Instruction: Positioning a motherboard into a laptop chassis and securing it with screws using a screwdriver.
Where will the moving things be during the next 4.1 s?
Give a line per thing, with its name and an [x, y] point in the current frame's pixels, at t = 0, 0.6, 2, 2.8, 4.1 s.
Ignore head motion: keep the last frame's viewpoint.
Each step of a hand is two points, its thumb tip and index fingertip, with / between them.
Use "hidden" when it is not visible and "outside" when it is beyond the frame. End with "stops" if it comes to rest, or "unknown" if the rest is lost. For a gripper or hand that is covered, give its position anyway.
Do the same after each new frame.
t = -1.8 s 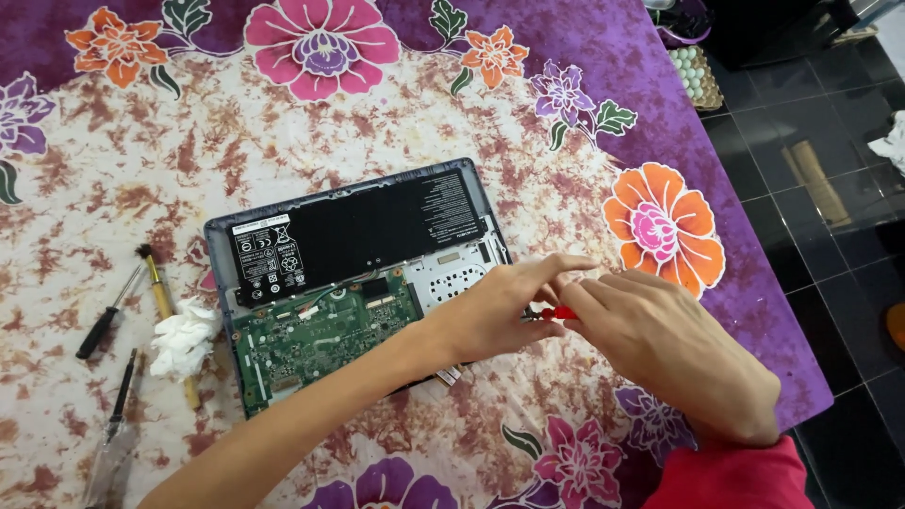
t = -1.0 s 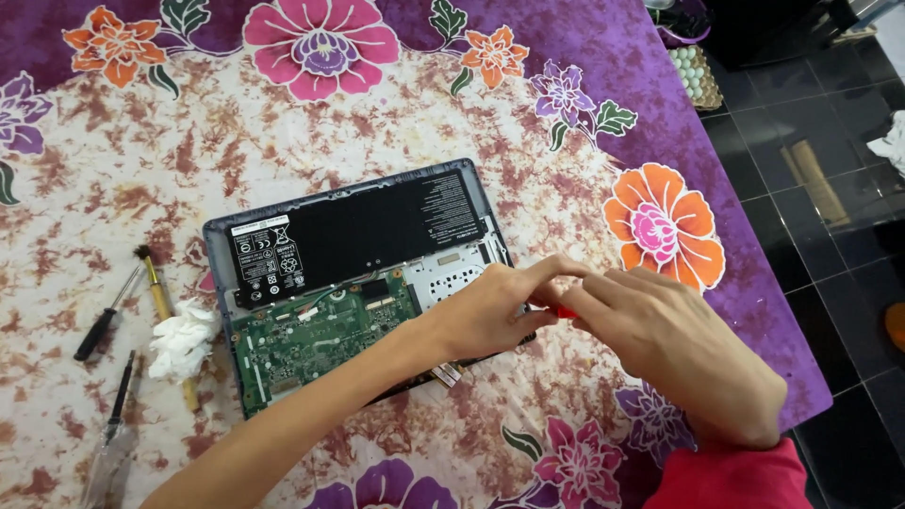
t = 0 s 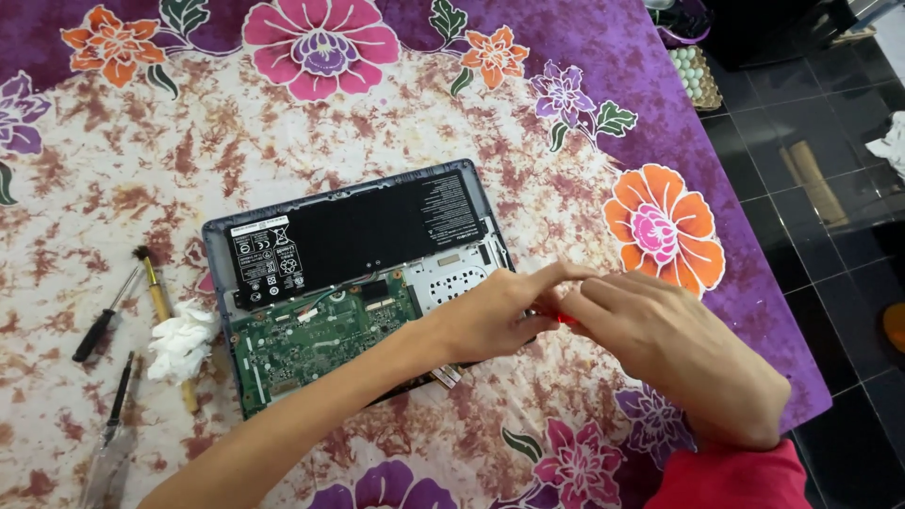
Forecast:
left hand: [552, 324]/[594, 273] [558, 323]/[601, 268] [550, 317]/[581, 278] [564, 329]/[567, 302] [570, 328]/[596, 277]
right hand: [583, 331]/[564, 317] [563, 326]/[555, 314] [576, 329]/[551, 306] [550, 329]/[590, 320] [548, 336]/[582, 316]

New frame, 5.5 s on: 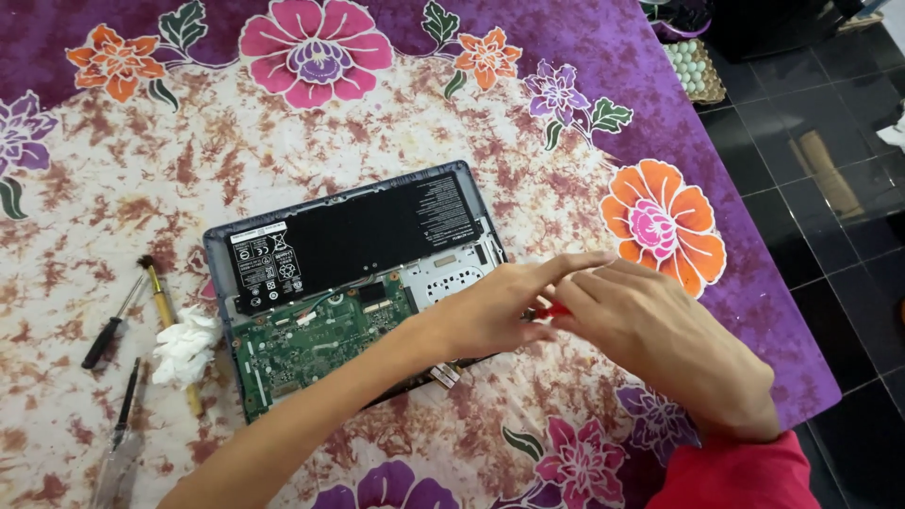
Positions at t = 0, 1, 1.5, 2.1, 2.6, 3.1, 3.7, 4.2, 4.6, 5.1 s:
left hand: [556, 335]/[611, 254] [532, 312]/[608, 250] [566, 326]/[604, 249] [545, 318]/[596, 251] [549, 313]/[598, 261] [548, 311]/[589, 257] [562, 322]/[608, 259] [548, 318]/[591, 253] [555, 327]/[591, 257] [552, 319]/[551, 310]
right hand: [548, 335]/[574, 320] [558, 330]/[564, 333] [552, 329]/[574, 312] [579, 317]/[578, 323] [556, 343]/[564, 325] [565, 330]/[575, 314] [548, 329]/[580, 318] [573, 318]/[568, 317] [546, 341]/[569, 312] [542, 330]/[587, 319]

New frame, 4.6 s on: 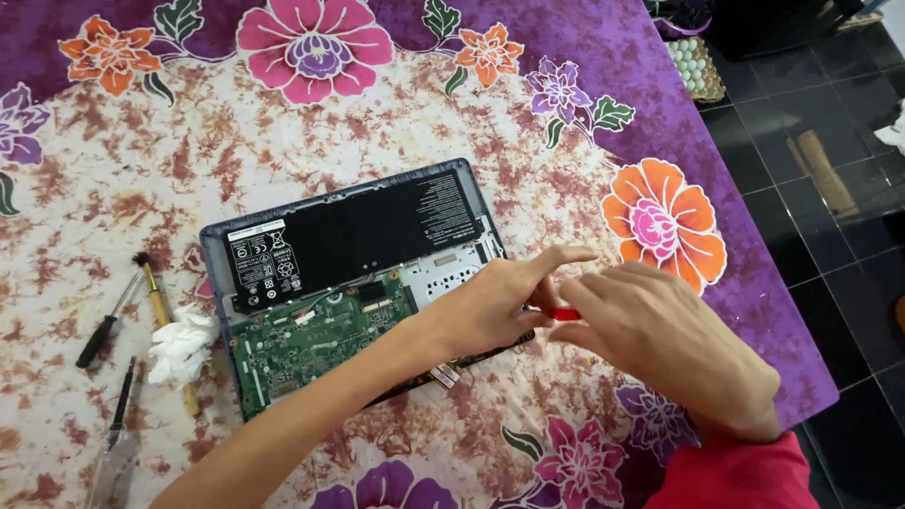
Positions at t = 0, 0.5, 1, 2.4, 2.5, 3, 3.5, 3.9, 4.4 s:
red-handled screwdriver: [564, 314] [562, 309] [557, 310] [555, 311] [558, 310] [558, 312] [562, 318] [554, 307] [378, 241]
left hand: [557, 328]/[594, 258] [554, 320]/[553, 311] [551, 320]/[585, 222] [556, 321]/[601, 247] [542, 320]/[604, 248] [561, 322]/[608, 249] [555, 316]/[610, 251] [544, 334]/[580, 250] [403, 259]/[402, 233]
right hand: [548, 343]/[571, 313] [544, 331]/[590, 321] [580, 322]/[571, 317] [570, 319]/[576, 320] [563, 321]/[574, 318] [566, 324]/[567, 311] [561, 344]/[562, 309] [554, 318]/[586, 321] [446, 396]/[439, 386]

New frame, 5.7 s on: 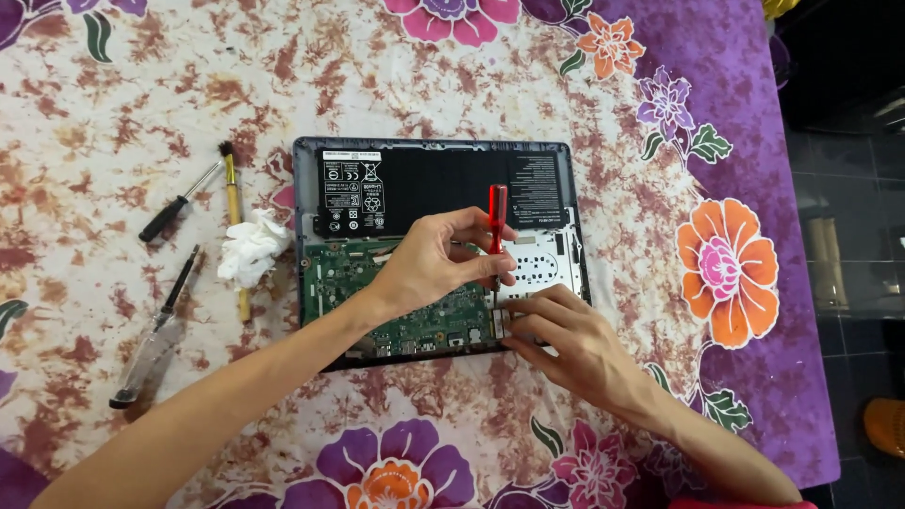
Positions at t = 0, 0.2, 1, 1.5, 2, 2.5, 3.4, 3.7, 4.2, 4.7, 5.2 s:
red-handled screwdriver: [496, 236] [498, 237] [496, 239] [497, 239] [496, 240] [496, 240] [498, 242] [498, 243] [520, 258] [569, 234] [566, 237]
left hand: [518, 268]/[515, 238] [519, 269]/[516, 239] [517, 270]/[515, 237] [517, 271]/[514, 238] [518, 273]/[515, 241] [516, 269]/[513, 242] [518, 271]/[512, 243] [517, 273]/[513, 245] [524, 300]/[522, 270] [497, 248]/[517, 262] [510, 279]/[518, 262]
right hand: [504, 336]/[512, 334] [503, 336]/[508, 334] [501, 338]/[501, 336] [503, 335]/[504, 336] [499, 340]/[499, 330] [498, 341]/[498, 311] [494, 340]/[492, 310] [513, 346]/[516, 296] [528, 250]/[517, 224] [603, 210]/[599, 210] [596, 210]/[598, 218]

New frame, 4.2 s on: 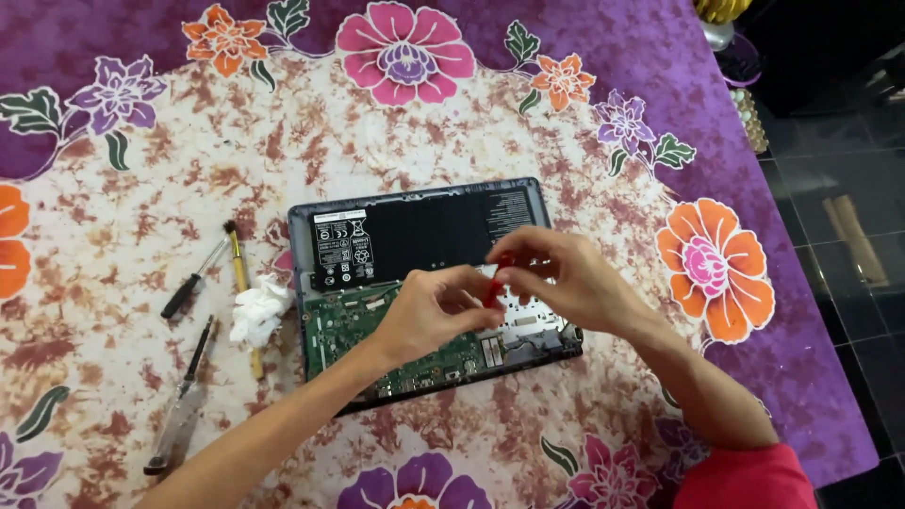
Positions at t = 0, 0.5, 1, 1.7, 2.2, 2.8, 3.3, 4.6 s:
red-handled screwdriver: [496, 284] [533, 257] [531, 260] [532, 260] stops
left hand: [506, 322]/[502, 295] [472, 278]/[493, 289] [489, 305]/[495, 288] [487, 296]/[493, 282] [494, 301]/[494, 289] [492, 303]/[495, 290] [488, 295]/[494, 291] [473, 267]/[475, 260]
right hand: [501, 276]/[489, 254] [558, 232]/[556, 232] [552, 233]/[557, 239] [545, 237]/[561, 249] [540, 242]/[557, 254] [539, 242]/[557, 252] [536, 250]/[552, 254] [539, 267]/[548, 262]

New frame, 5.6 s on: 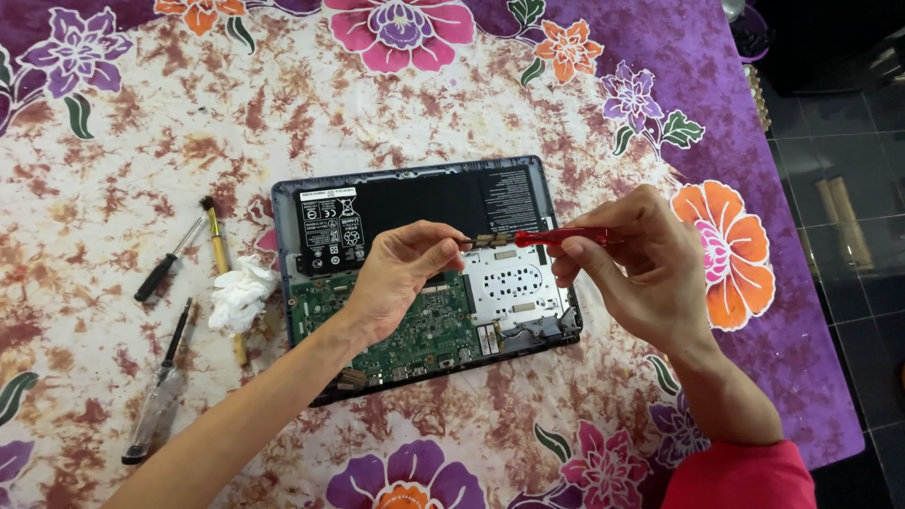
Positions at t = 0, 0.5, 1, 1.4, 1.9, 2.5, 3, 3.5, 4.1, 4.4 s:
red-handled screwdriver: [543, 238] [544, 240] [544, 241] [599, 249] [586, 338] [549, 346] [542, 343] [532, 349] [547, 347] [536, 344]
left hand: [457, 246]/[461, 236] [455, 245]/[458, 231] [456, 246]/[460, 229] [481, 273]/[483, 264] [501, 339]/[494, 301] [500, 339]/[496, 296] [500, 337]/[494, 298] [500, 338]/[493, 299] [507, 348]/[512, 335] [535, 363]/[525, 340]
right hand: [565, 241]/[577, 227] [560, 251]/[575, 237] [563, 249]/[579, 235] [620, 262]/[642, 242] [590, 367]/[592, 334] [547, 366]/[553, 340] [542, 364]/[547, 340] [524, 362]/[540, 354] [515, 349]/[562, 362] [506, 350]/[554, 342]

